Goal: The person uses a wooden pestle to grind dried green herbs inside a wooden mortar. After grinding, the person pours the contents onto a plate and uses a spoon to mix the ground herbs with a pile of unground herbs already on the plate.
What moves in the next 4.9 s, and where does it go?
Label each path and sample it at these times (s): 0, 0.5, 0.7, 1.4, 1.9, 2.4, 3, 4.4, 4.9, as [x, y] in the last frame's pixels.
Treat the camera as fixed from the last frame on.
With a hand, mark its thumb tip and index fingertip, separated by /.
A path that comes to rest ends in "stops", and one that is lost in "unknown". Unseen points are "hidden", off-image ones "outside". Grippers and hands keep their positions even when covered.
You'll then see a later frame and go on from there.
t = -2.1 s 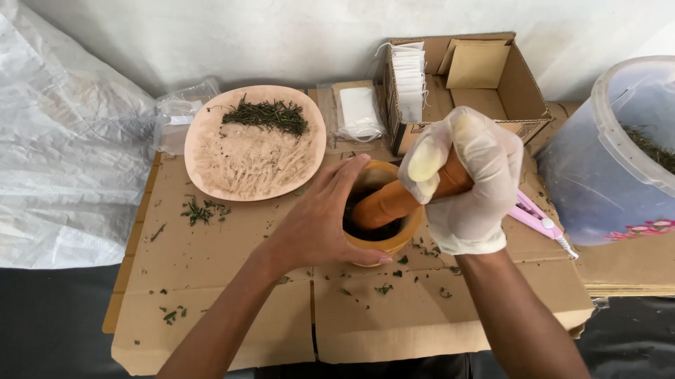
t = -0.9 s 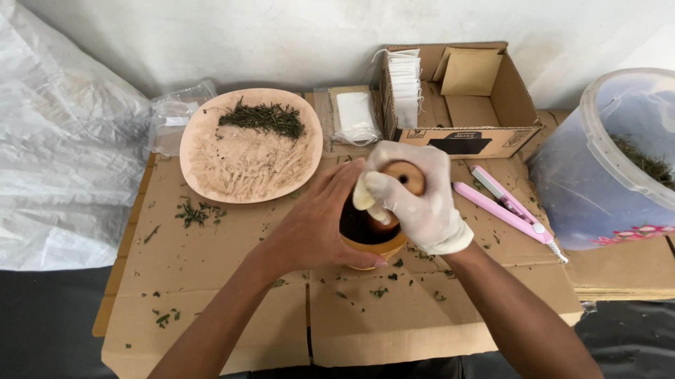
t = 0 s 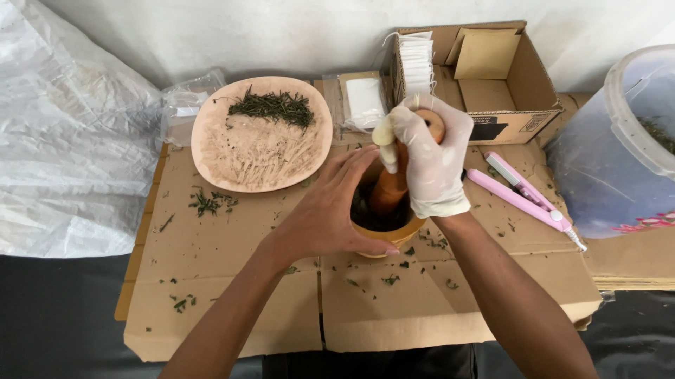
wooden pestle: [401, 168] [412, 174] [392, 167] [383, 171] [398, 162] [416, 163] [402, 171] [391, 163] [407, 169]
left hand: [398, 259]/[379, 152] [397, 263]/[372, 146] [398, 264]/[372, 147] [398, 262]/[367, 155] stops
right hand: [388, 111]/[381, 133] [387, 122]/[382, 147] [371, 113]/[363, 136] [370, 122]/[358, 147] [381, 110]/[375, 140] [411, 112]/[397, 134] [379, 121]/[371, 149] [376, 110]/[364, 136] [390, 115]/[378, 143]

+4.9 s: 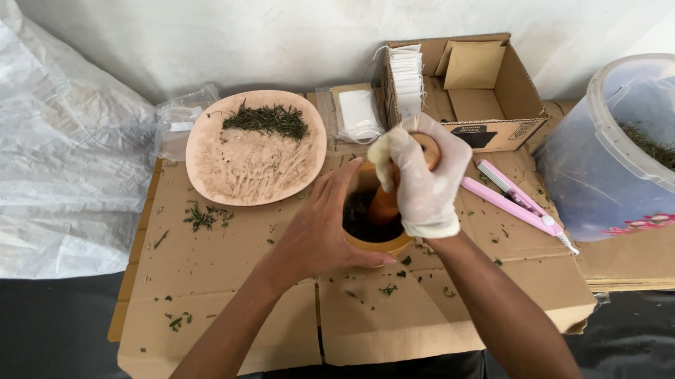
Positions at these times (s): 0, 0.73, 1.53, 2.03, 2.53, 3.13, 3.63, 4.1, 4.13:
wooden pestle: [400, 181] [388, 174] [390, 191] [406, 183] [403, 190] [393, 183] [381, 179] stops
right hand: [382, 129]/[371, 156] [382, 133]/[370, 153] [385, 148]/[377, 167] [392, 132]/[381, 161] [390, 152]/[387, 172] [394, 124]/[389, 143] [381, 128]/[369, 150] [362, 136]/[357, 161] [361, 133]/[355, 159]

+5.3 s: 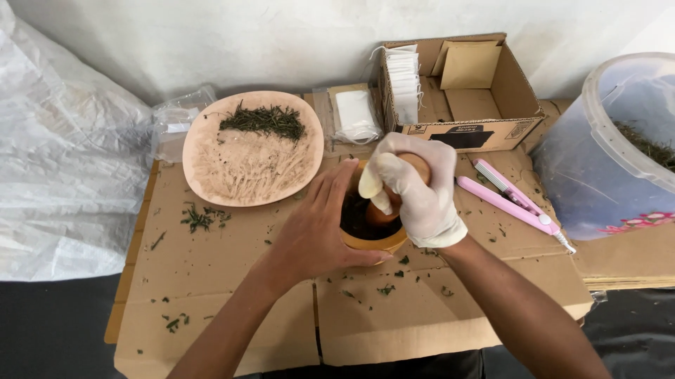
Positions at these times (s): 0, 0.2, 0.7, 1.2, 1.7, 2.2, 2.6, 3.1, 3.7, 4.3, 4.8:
wooden pestle: [394, 193] [424, 194] [397, 181] [387, 179] [388, 180] [388, 188] [423, 186] [403, 187] [405, 190] [417, 186] [414, 190]
wooden mortar: [373, 215] [374, 213] [374, 214] [374, 215] [372, 214] [372, 215] [377, 216] [375, 217] [374, 218] [383, 218] [388, 217]
left hand: [388, 263]/[356, 164] [390, 262]/[356, 163] [389, 264]/[356, 163] [390, 263]/[356, 161] [385, 262]/[353, 161] [376, 268]/[365, 148] [386, 257]/[381, 162] [396, 271]/[368, 144] [392, 274]/[378, 158] [399, 271]/[373, 161] [395, 260]/[389, 150]
right hand: [371, 158]/[373, 192] [398, 162]/[389, 196] [379, 139]/[376, 171] [374, 135]/[364, 165] [407, 130]/[383, 154] [399, 122]/[379, 149] [447, 149]/[425, 165] [392, 143]/[369, 171] [399, 144]/[377, 174] [469, 139]/[417, 164] [439, 153]/[427, 174]

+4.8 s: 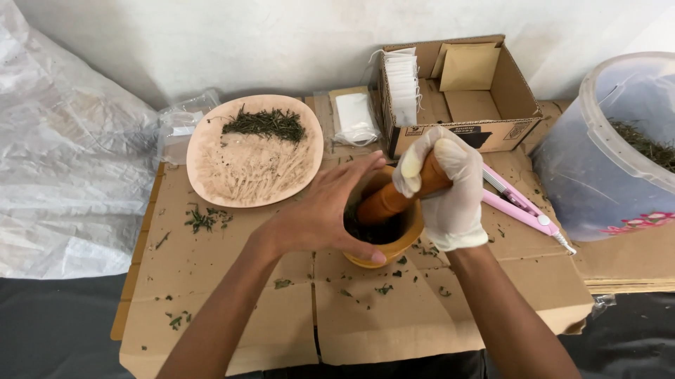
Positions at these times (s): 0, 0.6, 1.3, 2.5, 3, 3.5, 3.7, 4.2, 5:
wooden pestle: [404, 191] [398, 199] [410, 188] [365, 194] [368, 188] [367, 188] [375, 191] [373, 192] [378, 197]
wooden mortar: [381, 218] [382, 221] [388, 218] [350, 218] [354, 217] [357, 220] [353, 222] [363, 221] [363, 224]
left hand: [386, 260]/[383, 152] [393, 268]/[383, 164] [397, 267]/[376, 163] [369, 257]/[356, 145] [373, 253]/[356, 149] [389, 254]/[354, 158] [365, 270]/[365, 153] [386, 257]/[363, 161] [374, 272]/[361, 149]
right hand: [428, 155]/[416, 175] [431, 143]/[409, 179] [433, 139]/[414, 168] [358, 156]/[351, 186] [394, 123]/[377, 158] [389, 125]/[371, 162] [409, 125]/[387, 164] [395, 125]/[375, 166] [393, 132]/[381, 171]

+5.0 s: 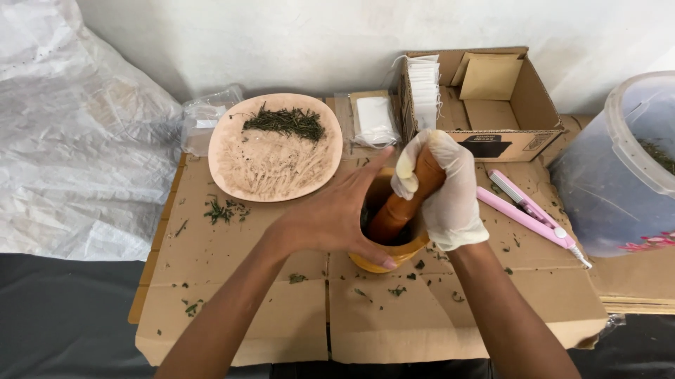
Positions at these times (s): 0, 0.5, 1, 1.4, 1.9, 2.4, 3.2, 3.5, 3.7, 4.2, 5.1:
wooden pestle: [407, 195] [406, 185] [408, 184] [426, 191] [413, 195] [406, 193] [410, 186] [405, 186] [407, 192] [396, 177] [425, 184]
left hand: [397, 269]/[388, 149] [398, 263]/[383, 140] [419, 264]/[382, 158] [401, 255]/[384, 151] [399, 255]/[389, 149] [406, 254]/[383, 152] stops
right hand: [426, 133]/[412, 170] [421, 126]/[406, 159] [431, 123]/[404, 161] [444, 153]/[432, 170] [433, 138]/[415, 180] [413, 139]/[402, 181] [434, 149]/[414, 174] [432, 133]/[412, 161] [425, 158]/[417, 179] [410, 126]/[396, 157] [464, 120]/[436, 157]

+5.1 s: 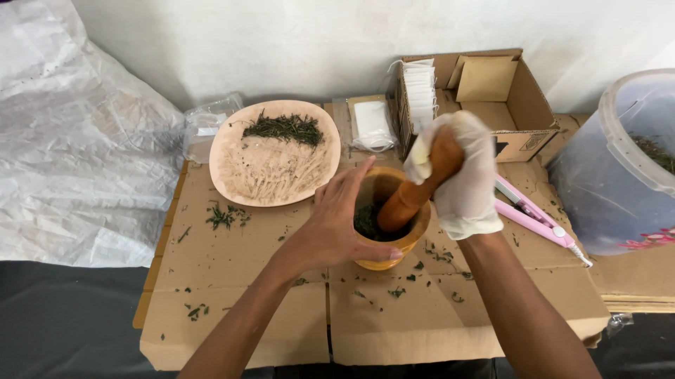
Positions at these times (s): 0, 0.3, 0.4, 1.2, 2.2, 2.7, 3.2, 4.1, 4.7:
wooden pestle: [418, 185] [401, 193] [399, 195] [407, 195] [404, 188] [410, 188] [416, 188] [408, 192] [406, 194]
left hand: [401, 256]/[376, 156] [401, 256]/[376, 156] [402, 254]/[374, 157] [390, 271]/[383, 159] [406, 279]/[391, 158] [421, 260]/[386, 157] [407, 270]/[387, 155] [420, 267]/[384, 156] [411, 265]/[395, 177]
right hand: [453, 123]/[428, 158] [426, 143]/[401, 174] [413, 163]/[399, 179] [435, 132]/[406, 179] [409, 132]/[390, 149] [410, 134]/[400, 144] [404, 146]/[396, 140] [412, 147]/[391, 154] [405, 157]/[386, 158]

